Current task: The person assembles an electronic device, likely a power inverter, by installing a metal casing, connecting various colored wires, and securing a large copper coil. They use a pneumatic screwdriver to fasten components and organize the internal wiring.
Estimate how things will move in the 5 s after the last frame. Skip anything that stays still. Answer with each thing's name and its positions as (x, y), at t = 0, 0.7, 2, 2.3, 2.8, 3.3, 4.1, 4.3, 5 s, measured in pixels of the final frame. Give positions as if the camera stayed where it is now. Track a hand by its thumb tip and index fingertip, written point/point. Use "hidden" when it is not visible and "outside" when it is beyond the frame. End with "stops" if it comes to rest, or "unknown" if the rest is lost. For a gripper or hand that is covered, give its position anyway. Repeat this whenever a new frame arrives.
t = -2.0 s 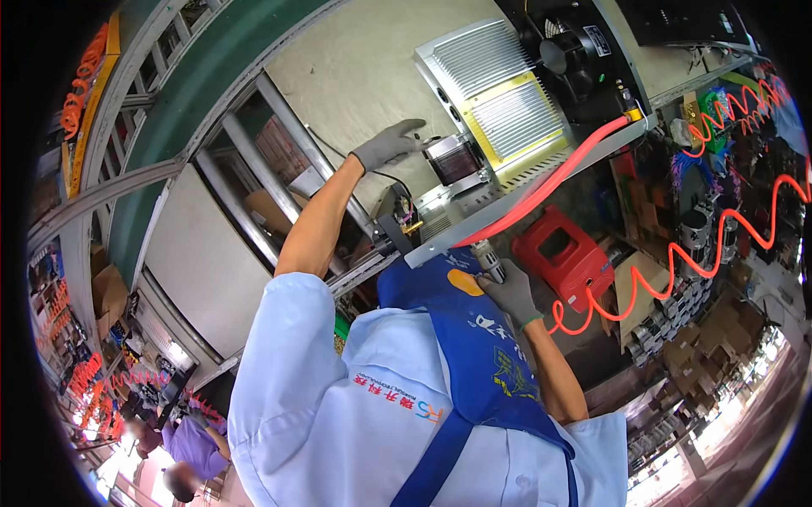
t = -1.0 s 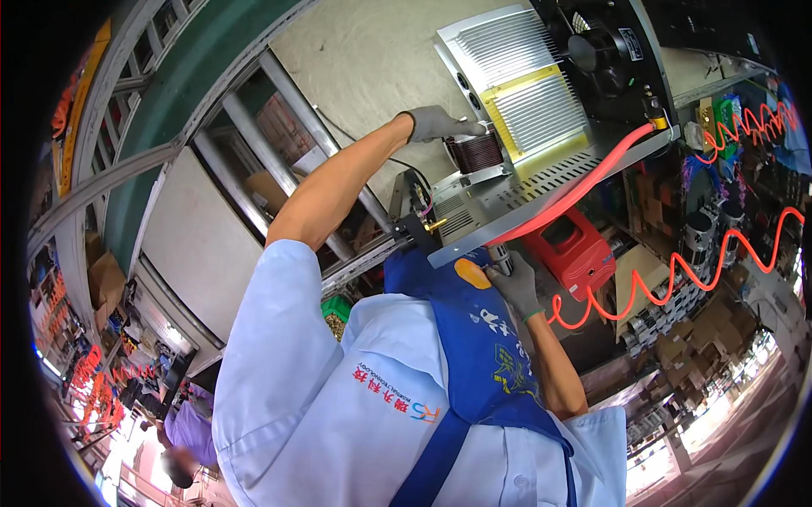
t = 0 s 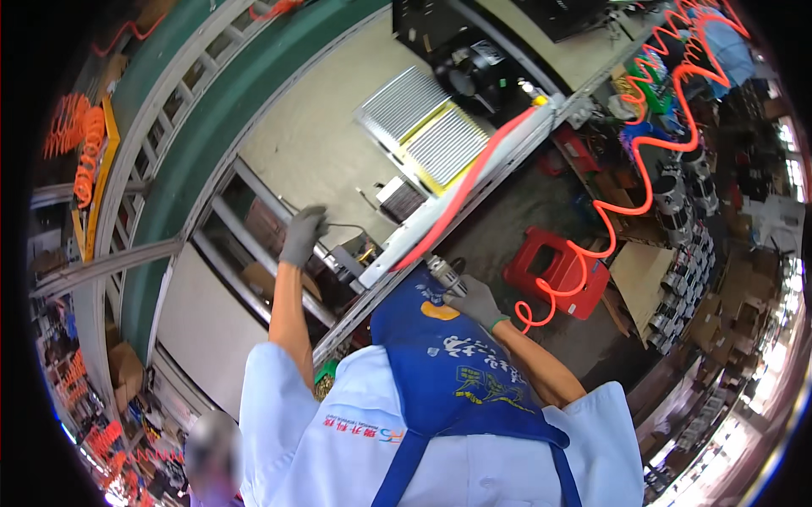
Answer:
silver pneumatic screwdriver: (448, 276) (461, 300) (443, 275) (439, 274) (442, 273) (439, 272) (442, 275) (440, 273) (435, 269)
left hand: (321, 215)/(328, 208) (411, 257)/(417, 264) (404, 239)/(409, 236) (404, 251)/(408, 245) (399, 265)/(404, 265) (353, 290)/(355, 280) (375, 179)/(369, 202) (380, 179)/(381, 201) (375, 181)/(377, 198)
right hand: (447, 297)/(457, 288) (468, 323)/(474, 310) (444, 295)/(455, 286) (441, 293)/(451, 287) (445, 292)/(454, 285) (442, 293)/(451, 285) (442, 296)/(454, 288) (441, 295)/(453, 286) (438, 289)/(448, 273)

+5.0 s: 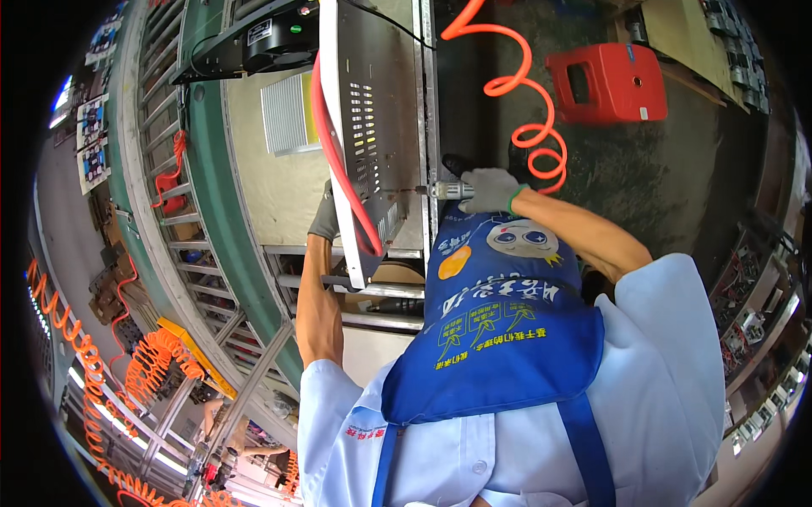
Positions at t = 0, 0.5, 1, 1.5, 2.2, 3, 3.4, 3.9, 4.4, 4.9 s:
silver pneumatic screwdriver: (452, 191) (451, 194) (452, 192) (448, 191) (455, 190) (471, 164) (458, 158) stops
left hand: (340, 174)/(356, 182) (343, 176)/(357, 178) (326, 209)/(335, 202) (399, 274)/(396, 271) (413, 212)/(406, 210) (412, 155)/(422, 154) (407, 153)/(410, 146) (409, 151)/(416, 148) (405, 152)/(410, 148) (403, 150)/(409, 148)
right hand: (468, 208)/(471, 183) (468, 211)/(470, 189) (465, 209)/(472, 189) (466, 204)/(469, 191) (475, 207)/(476, 189) (490, 183)/(497, 164) (472, 175)/(482, 156) (470, 171)/(478, 154) (469, 174)/(473, 151) (470, 178)/(475, 156)

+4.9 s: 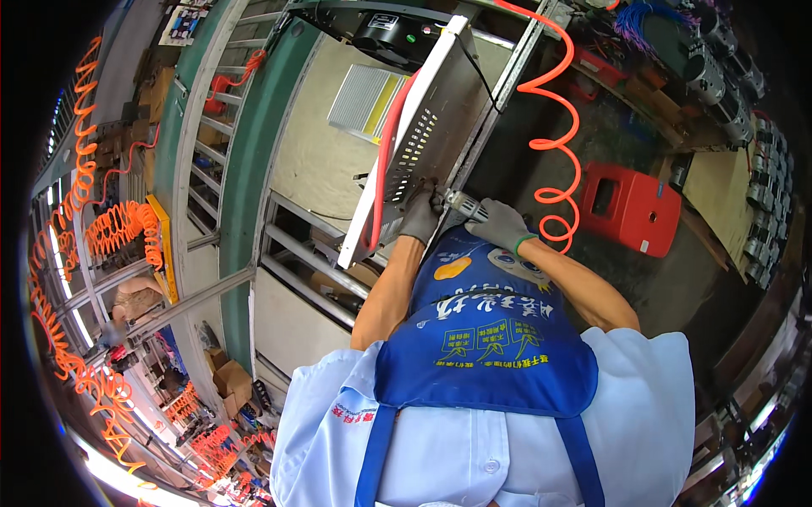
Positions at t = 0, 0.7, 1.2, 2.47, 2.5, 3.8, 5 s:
silver pneumatic screwdriver: (467, 207) (465, 205) (466, 213) (448, 236) (449, 236) (450, 235) (567, 46)
left hand: (431, 180)/(436, 180) (433, 179)/(437, 183) (429, 183)/(435, 186) (415, 211)/(417, 215) (415, 210)/(417, 215) (421, 212)/(421, 215) (437, 226)/(427, 218)
right hand: (471, 228)/(485, 213) (473, 223)/(486, 213) (471, 235)/(485, 217) (454, 255)/(466, 242) (454, 255)/(467, 242) (456, 254)/(469, 242) (565, 59)/(578, 62)

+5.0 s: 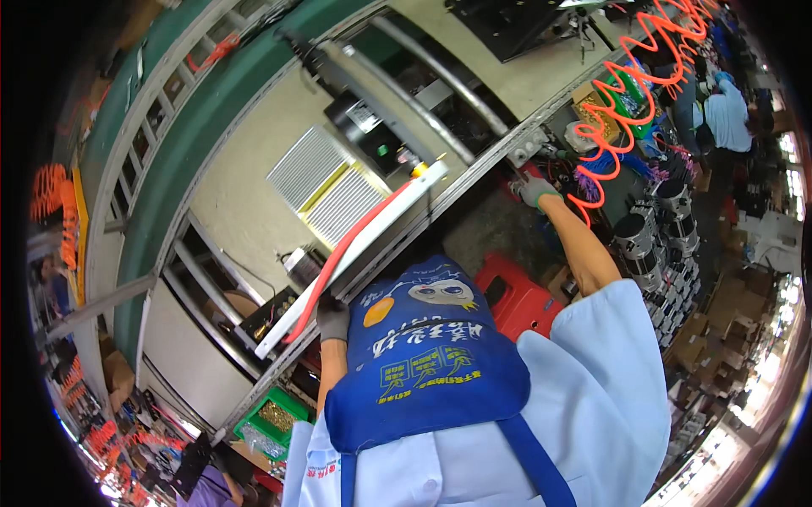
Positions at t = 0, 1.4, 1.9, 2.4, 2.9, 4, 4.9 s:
blue wire with pink terminals: hidden (573, 196) (558, 199) (544, 202) (554, 194) (401, 256) (219, 214)
left hand: (337, 300)/(329, 289) (539, 210)/(528, 208) (523, 209)/(519, 216) (521, 210)/(514, 211) (541, 214)/(537, 222) (380, 302)/(375, 289) (213, 289)/(220, 287)
right hand: (512, 186)/(522, 187) (558, 208)/(557, 214) (548, 194)/(563, 203) (555, 187)/(546, 192) (579, 179)/(568, 194) (591, 133)/(592, 130) (620, 154)/(625, 152)

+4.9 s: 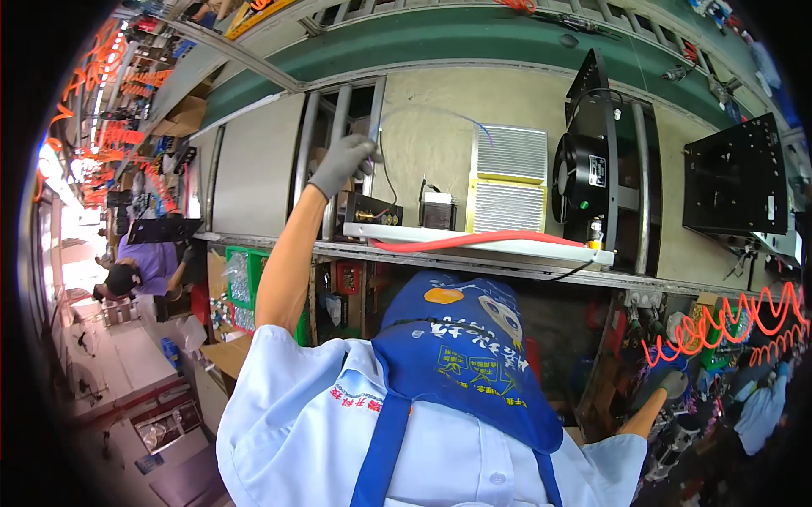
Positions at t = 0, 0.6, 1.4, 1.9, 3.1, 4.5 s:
blue wire with pink terminals: (438, 109) (420, 141) (437, 152) (431, 149) (427, 148) (389, 135)
left hand: (371, 144)/(375, 150) (392, 182)/(395, 186) (381, 204)/(384, 209) (378, 203)/(381, 207) (381, 201)/(384, 206) (376, 178)/(384, 183)
right hand: (682, 371)/(686, 373) (675, 313)/(683, 308) (390, 223)/(385, 230) (379, 230)/(374, 234) (379, 227)/(379, 237) (388, 234)/(381, 235)

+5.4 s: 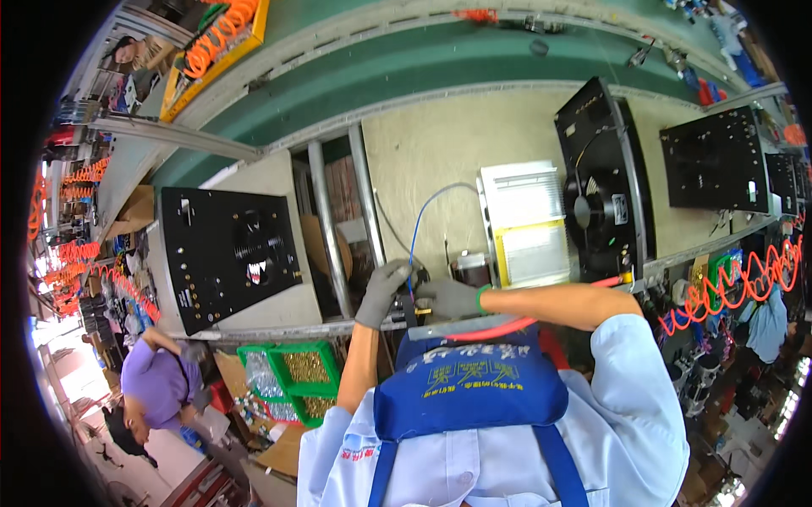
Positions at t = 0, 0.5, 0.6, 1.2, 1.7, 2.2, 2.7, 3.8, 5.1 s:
small steel wrench: hidden outside outside hidden hidden (422, 275) (416, 264) (415, 268) (412, 270)
left hand: (409, 267)/(416, 268) (406, 265)/(417, 266) (406, 265)/(418, 267) (408, 274)/(416, 275) (407, 271)/(415, 276) (402, 272)/(410, 280) (401, 272)/(408, 278) (402, 275)/(407, 282) (400, 273)/(405, 289)
right hand: (419, 306)/(417, 301) (416, 306)/(421, 305) (415, 303)/(419, 302) (409, 30)/(413, 24) (414, 25)/(410, 20) (416, 283)/(418, 282) (409, 269)/(414, 279) (409, 271)/(413, 275) (405, 276)/(417, 279)

